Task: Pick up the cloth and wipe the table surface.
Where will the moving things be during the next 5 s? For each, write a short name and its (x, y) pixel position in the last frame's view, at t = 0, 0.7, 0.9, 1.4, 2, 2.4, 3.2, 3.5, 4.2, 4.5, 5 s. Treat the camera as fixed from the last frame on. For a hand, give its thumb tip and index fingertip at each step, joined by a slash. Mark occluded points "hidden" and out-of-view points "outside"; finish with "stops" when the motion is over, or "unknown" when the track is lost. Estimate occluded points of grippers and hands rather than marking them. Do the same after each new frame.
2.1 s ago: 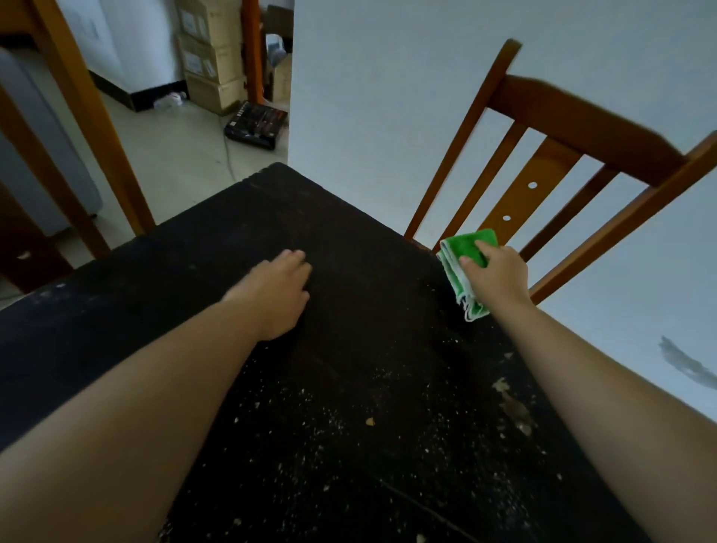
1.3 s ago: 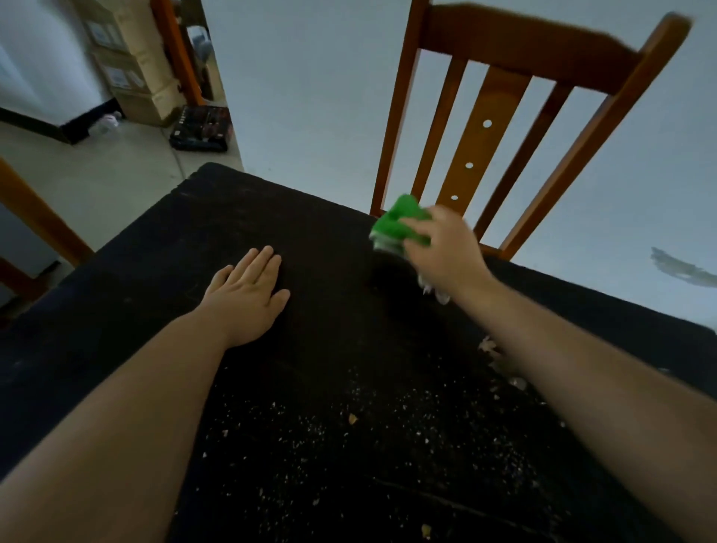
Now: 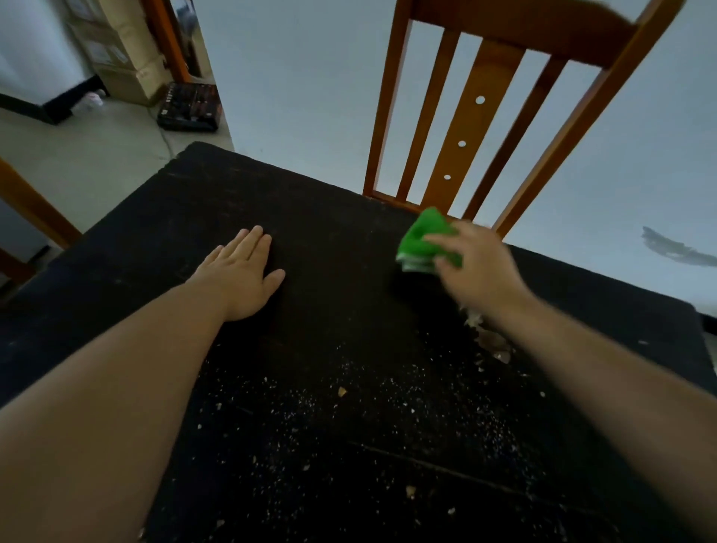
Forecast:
green and white folded cloth: (427, 244) (475, 240) (464, 278) (448, 283) (518, 306) (565, 300) (589, 323) (587, 406) (647, 352) (652, 320) (659, 355)
left hand: (282, 269)/(267, 230) (343, 293)/(331, 250) (344, 294)/(331, 251) (350, 295)/(332, 251) (385, 299)/(371, 258) (440, 328)/(427, 286) (444, 341)/(429, 292) (441, 340)/(425, 292) (501, 333)/(475, 292) (539, 377)/(515, 321) (532, 382)/(514, 323)
right hand: (434, 250)/(418, 225) (483, 249)/(471, 220) (478, 291)/(463, 261) (454, 296)/(449, 268) (535, 323)/(517, 300) (577, 314)/(563, 286) (600, 342)/(588, 315) (621, 437)/(588, 417) (685, 376)/(644, 355) (671, 334)/(653, 312) (676, 370)/(655, 346)

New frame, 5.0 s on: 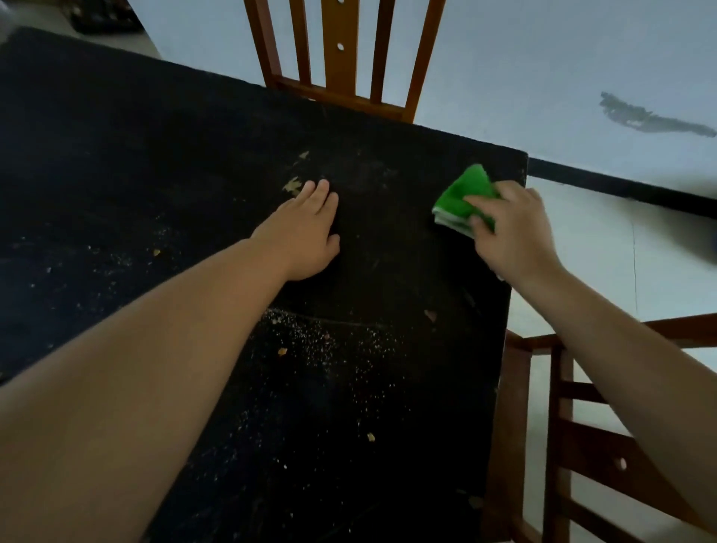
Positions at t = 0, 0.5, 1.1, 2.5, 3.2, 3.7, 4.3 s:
green and white folded cloth: (465, 202) (436, 219) (444, 277) (192, 293) (138, 223) (75, 293) (87, 227)
left hand: (337, 234)/(332, 185) (296, 236)/(306, 203) (250, 289)/(263, 245) outside outside outside outside
right hand: (472, 212)/(468, 195) (439, 231)/(439, 211) (437, 287)/(448, 256) (188, 307)/(194, 265) (137, 236)/(145, 205) (71, 298)/(62, 268) (74, 229)/(70, 197)

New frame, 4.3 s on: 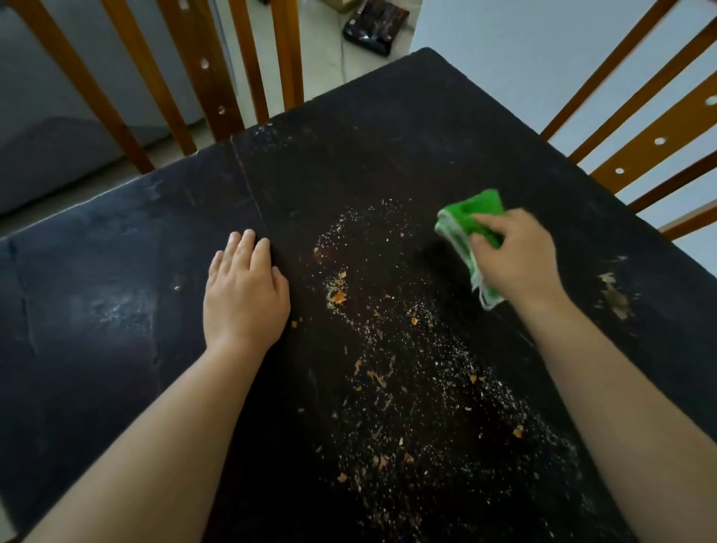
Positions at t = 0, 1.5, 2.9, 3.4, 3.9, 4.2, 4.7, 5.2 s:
green and white folded cloth: (470, 230) (344, 171) (354, 292) (286, 353) (153, 233) (200, 357) (184, 361) (287, 394)
left hand: (272, 260)/(260, 229) (269, 259)/(254, 227) (234, 270)/(234, 232) (151, 388)/(153, 351) (82, 405)/(78, 361) (84, 405)/(91, 364) (96, 407)/(91, 363) (162, 419)/(160, 364)
right hand: (470, 228)/(471, 201) (370, 179)/(340, 163) (386, 298)/(350, 295) (318, 355)/(283, 360) (176, 243)/(147, 225) (236, 361)/(208, 367) (209, 344)/(181, 355) (321, 401)/(294, 400)

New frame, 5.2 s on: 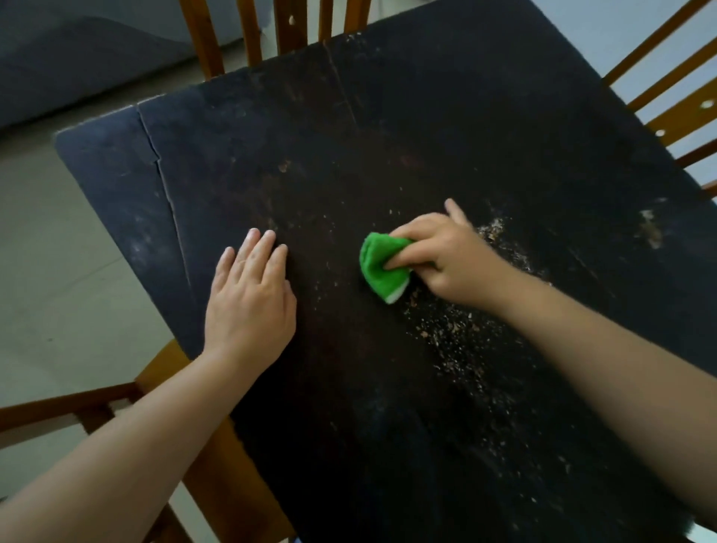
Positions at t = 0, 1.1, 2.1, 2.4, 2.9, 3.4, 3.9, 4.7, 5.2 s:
green and white folded cloth: (385, 265) (485, 354) (492, 169) (495, 277) (547, 247) (602, 290) (650, 334) (636, 435) (664, 395)
left hand: (287, 270)/(281, 229) (383, 322)/(360, 276) (382, 322)/(356, 277) (383, 322)/(357, 278) (381, 322)/(356, 278) (383, 323)/(359, 282) (408, 332)/(399, 291) (447, 456)/(421, 400) (444, 451)/(419, 399)
right hand: (417, 271)/(388, 272) (512, 340)/(487, 353) (516, 176)/(488, 161) (526, 286)/(495, 273) (570, 267)/(543, 245) (621, 310)/(599, 288) (668, 349)/(652, 324) (648, 464)/(643, 434) (675, 416)/(669, 384)

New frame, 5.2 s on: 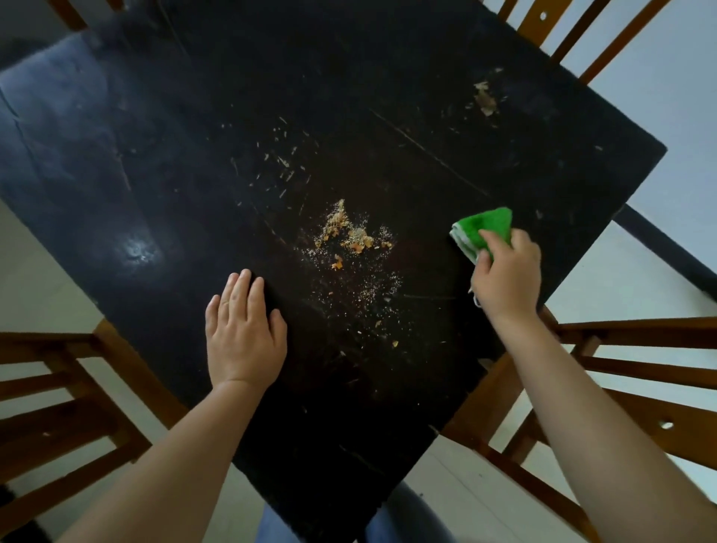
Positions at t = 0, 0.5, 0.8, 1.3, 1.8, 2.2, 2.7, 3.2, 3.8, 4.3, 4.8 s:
green and white folded cloth: (481, 234) (483, 231) (487, 260) (433, 298) (386, 370) (401, 165) (310, 210) (275, 222) (326, 252) (371, 290) (394, 288)
food crumbs: (347, 240) (347, 240) (347, 240) (347, 240) (347, 240) (347, 240) (361, 282) (365, 340) stops
left hand: (273, 303)/(253, 269) (285, 287)/(250, 244) (297, 295)/(260, 259) (297, 297)/(262, 261) (282, 294)/(254, 260) (250, 295)/(219, 264) (248, 292)/(217, 260) (245, 290)/(217, 257) (244, 290)/(216, 258) (245, 292)/(218, 260) (244, 296)/(220, 264)
right hand: (487, 248)/(488, 225) (494, 245)/(487, 220) (496, 279)/(489, 246) (440, 305)/(440, 276) (384, 365)/(396, 331) (415, 176)/(407, 153) (335, 219)/(311, 205) (309, 227)/(284, 226) (363, 250)/(340, 262) (401, 306)/(378, 295) (414, 313)/(402, 294)

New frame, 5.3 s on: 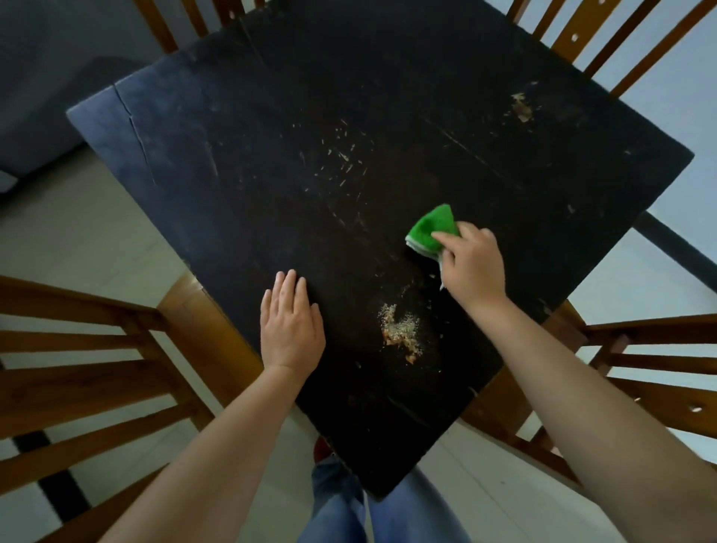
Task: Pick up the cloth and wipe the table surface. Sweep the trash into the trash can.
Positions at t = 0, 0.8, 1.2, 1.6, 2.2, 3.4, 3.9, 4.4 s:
green and white folded cloth: (431, 232) (361, 267) (481, 251) (436, 320) (391, 323) (453, 312) (478, 328) (478, 328)
left hand: (313, 294)/(296, 265) (315, 291)/(299, 259) (316, 294)/(300, 262) (315, 295)/(299, 262) (314, 294)/(298, 261) (314, 294)/(300, 263) (427, 311)/(431, 283) outside
right hand: (450, 246)/(438, 230) (388, 288)/(366, 279) (495, 269)/(480, 255) (451, 340)/(437, 320) (409, 342)/(392, 328) (462, 324)/(455, 304) (526, 341)/(530, 306) outside

